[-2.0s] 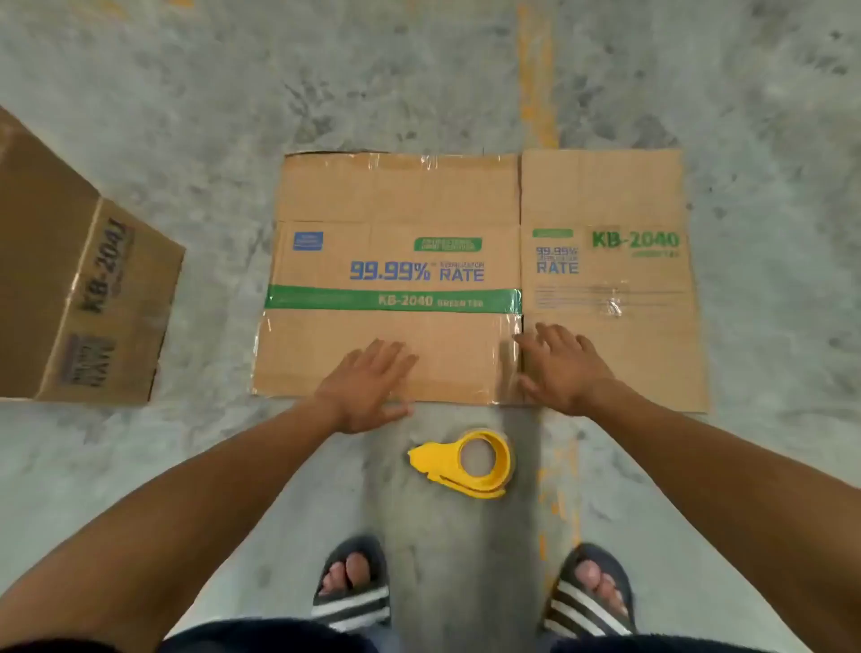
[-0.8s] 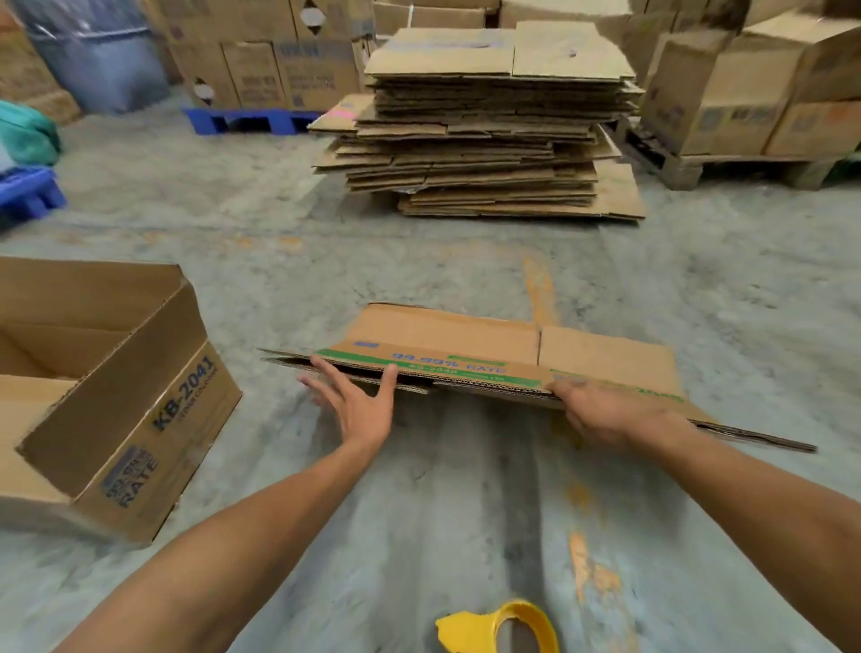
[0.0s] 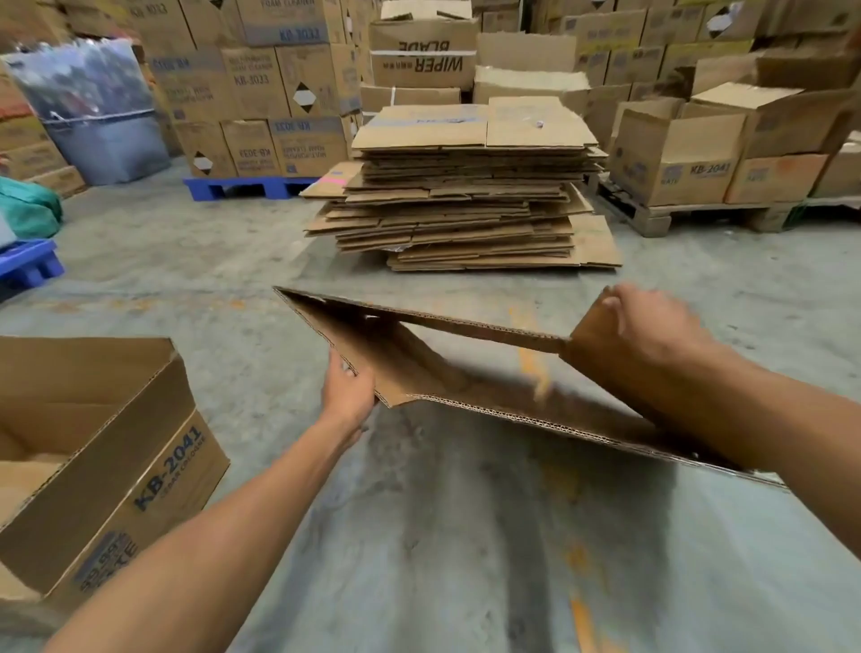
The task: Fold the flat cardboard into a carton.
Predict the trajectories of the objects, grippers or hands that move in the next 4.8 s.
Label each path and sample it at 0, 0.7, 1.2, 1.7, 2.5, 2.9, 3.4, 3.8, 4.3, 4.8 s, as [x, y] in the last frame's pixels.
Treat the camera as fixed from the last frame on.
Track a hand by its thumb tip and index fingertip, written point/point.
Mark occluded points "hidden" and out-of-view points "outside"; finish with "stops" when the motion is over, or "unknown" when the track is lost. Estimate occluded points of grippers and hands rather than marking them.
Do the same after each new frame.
brown cardboard carton with green stripe: [511, 380] [526, 346] [527, 368] [525, 366] [463, 395] [509, 416] [518, 421] [511, 416] [513, 422] [478, 416]
left hand: [373, 372]/[357, 336] [285, 280]/[309, 241] [329, 263]/[299, 238] [336, 292]/[316, 237] [402, 283]/[368, 276] [437, 388]/[433, 333] [451, 430]/[435, 398] [447, 367]/[449, 381] [411, 371]/[385, 334] [371, 370]/[346, 348]
right hand: [611, 299]/[609, 299] [633, 233]/[621, 222] [621, 262]/[600, 245] [573, 247]/[571, 247] [563, 341]/[568, 333] [614, 368]/[633, 359] [557, 256]/[566, 224] [543, 347]/[562, 371] [600, 327]/[608, 357] [598, 381]/[619, 365]

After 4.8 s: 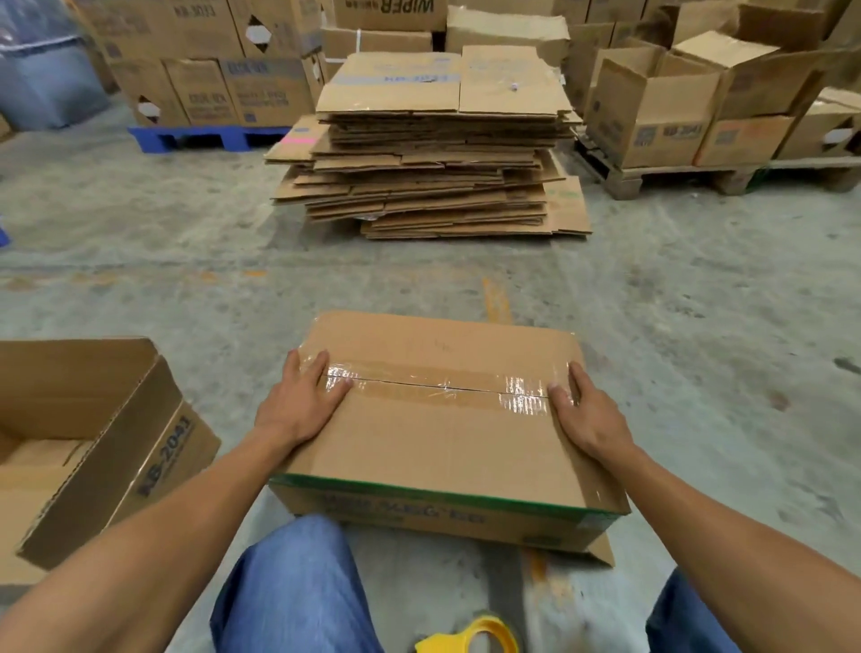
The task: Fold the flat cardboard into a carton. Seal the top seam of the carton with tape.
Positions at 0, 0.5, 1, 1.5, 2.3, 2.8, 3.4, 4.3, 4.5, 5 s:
brown cardboard carton with green stripe: [447, 428] [470, 435] [498, 461] [476, 506] [481, 559] stops
yellow tape dispenser with clear tape: [474, 641] [474, 641] [474, 641] [474, 641] [474, 641] outside [443, 596] [547, 440] [547, 440] [534, 479]
left hand: [350, 377]/[325, 352] [397, 388]/[372, 360] [413, 427]/[395, 401] [376, 469]/[352, 438] [402, 501]/[388, 452] [408, 515]/[393, 463] [401, 506]/[402, 479] [483, 437]/[487, 440] [485, 446]/[487, 442] [405, 470]/[410, 469]
right hand: [553, 382]/[573, 362] [574, 403]/[591, 392] [594, 420]/[610, 403] [565, 447]/[580, 427] [447, 641]/[417, 621] outside/[429, 640] [423, 567]/[398, 570] [545, 405]/[511, 394] [544, 403]/[508, 395] [519, 451]/[490, 442]

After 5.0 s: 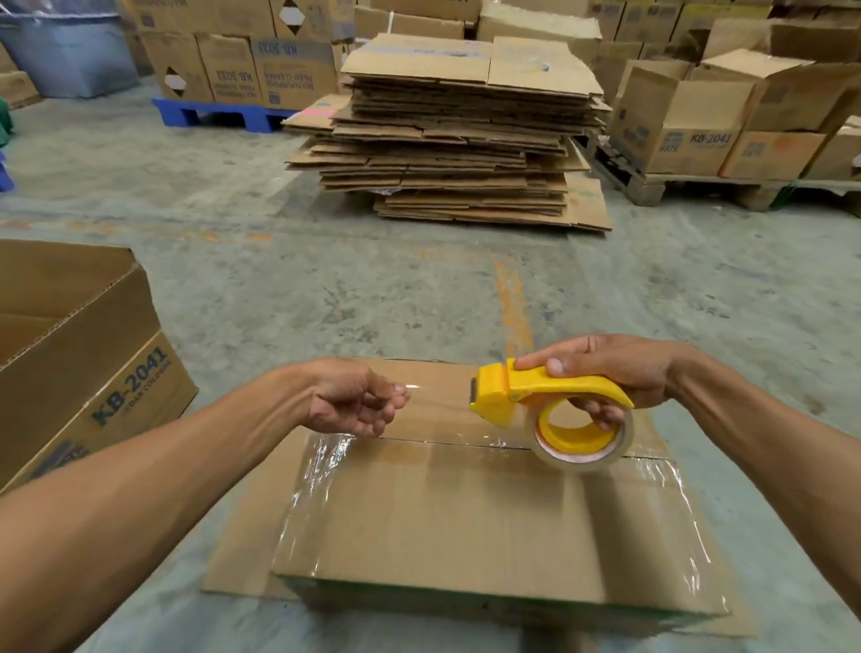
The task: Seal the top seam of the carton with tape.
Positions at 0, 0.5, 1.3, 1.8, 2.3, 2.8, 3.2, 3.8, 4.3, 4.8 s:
yellow tape dispenser with clear tape: [558, 411] [436, 407] [412, 428] [413, 428] [412, 427] [510, 440] [535, 442] [486, 435] [452, 430] [561, 440]
left hand: [401, 402]/[408, 399] [305, 395]/[308, 404] [301, 424]/[300, 433] [312, 428]/[316, 424] [350, 456]/[345, 404] [366, 470]/[355, 414] [398, 471]/[394, 409] [397, 473]/[408, 421] [393, 462]/[389, 410] [398, 465]/[388, 410]
right hand: [546, 367]/[508, 366] [403, 395]/[387, 388] [380, 415]/[367, 408] [380, 410]/[367, 403] [380, 417]/[366, 411] [478, 440]/[459, 427] [507, 443]/[487, 427] [456, 435]/[441, 423] [421, 430]/[407, 420] [535, 439]/[511, 427]

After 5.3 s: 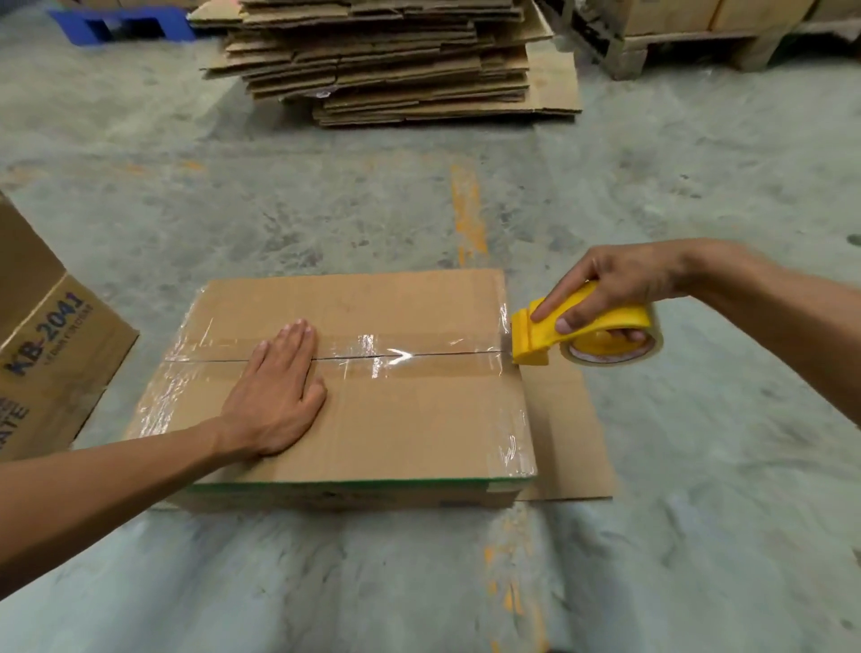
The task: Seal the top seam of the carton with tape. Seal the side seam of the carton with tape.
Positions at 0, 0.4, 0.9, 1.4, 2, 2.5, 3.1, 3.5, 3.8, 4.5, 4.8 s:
yellow tape dispenser with clear tape: [589, 327] [604, 337] [605, 341] [620, 355] [676, 378] [542, 219] [532, 186] [547, 182] [564, 178] [575, 184] [575, 187]
left hand: [321, 377]/[311, 326] [499, 363]/[488, 309] [545, 385]/[516, 321] [541, 387]/[517, 322] [560, 397]/[527, 369] [456, 263]/[450, 289] [443, 117]/[466, 190] [452, 127]/[466, 176] [468, 147]/[474, 174] [466, 186]/[466, 184] [492, 184]/[490, 185]
right hand: [563, 328]/[538, 318] [576, 334]/[550, 324] [588, 338]/[560, 327] [598, 343]/[571, 337] [628, 374]/[621, 378] [525, 175]/[517, 177] [537, 105]/[503, 130] [561, 102]/[515, 123] [576, 96]/[528, 120] [590, 106]/[542, 127] [591, 109]/[542, 128]

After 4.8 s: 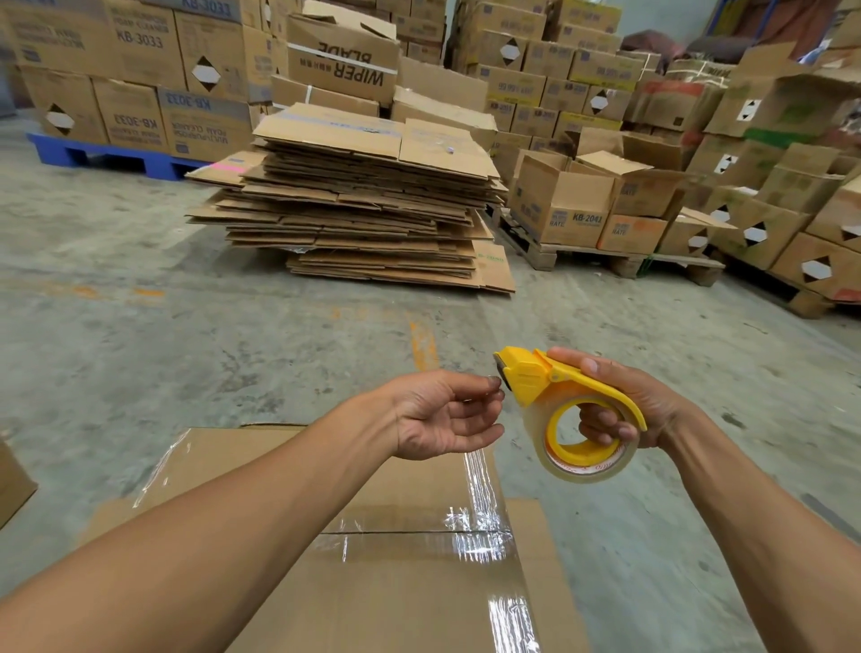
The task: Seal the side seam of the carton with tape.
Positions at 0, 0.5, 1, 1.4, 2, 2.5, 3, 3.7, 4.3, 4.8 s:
yellow tape dispenser with clear tape: [573, 411] [587, 416] [616, 452] [619, 491] [645, 488] [561, 511] [528, 547] [503, 515] [505, 516] [503, 523]
left hand: [502, 394]/[500, 396] [515, 401]/[512, 405] [540, 435]/[531, 440] [533, 441]/[526, 451] [547, 450]/[547, 459] [490, 425]/[486, 427] [472, 415]/[464, 414] [475, 411]/[470, 412] [466, 432]/[452, 435] [478, 421]/[495, 415]
right hand: [588, 366]/[539, 356] [602, 376]/[551, 364] [626, 409]/[578, 395] [618, 455]/[583, 434] [664, 449]/[609, 423] [549, 478]/[536, 462] [520, 508]/[511, 487] [487, 472]/[485, 458] stops

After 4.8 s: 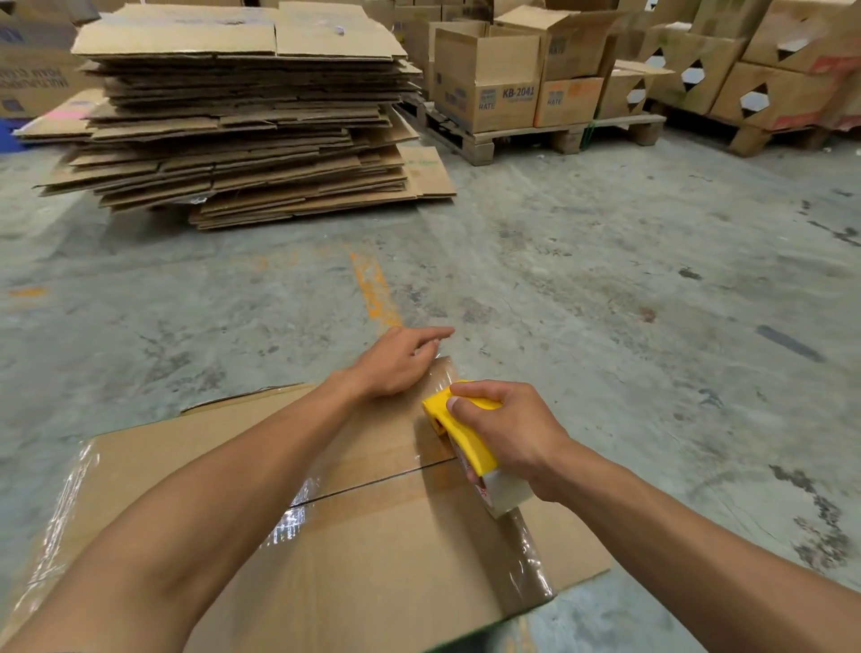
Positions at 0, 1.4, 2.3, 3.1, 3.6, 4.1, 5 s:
brown cardboard carton with green stripe: [289, 518] [289, 518] [289, 518] [289, 518] [289, 518] [340, 508] [521, 442]
yellow tape dispenser with clear tape: [476, 443] [543, 576] outside outside outside outside [401, 429]
left hand: [433, 342]/[452, 330] [477, 439]/[511, 416] [469, 406]/[496, 381] [551, 541]/[565, 496] [458, 557]/[485, 496] [100, 629]/[144, 560] [478, 532]/[498, 487]
right hand: [447, 395]/[445, 385] [507, 509]/[500, 494] [587, 595]/[568, 573] outside outside outside [387, 369]/[357, 368]

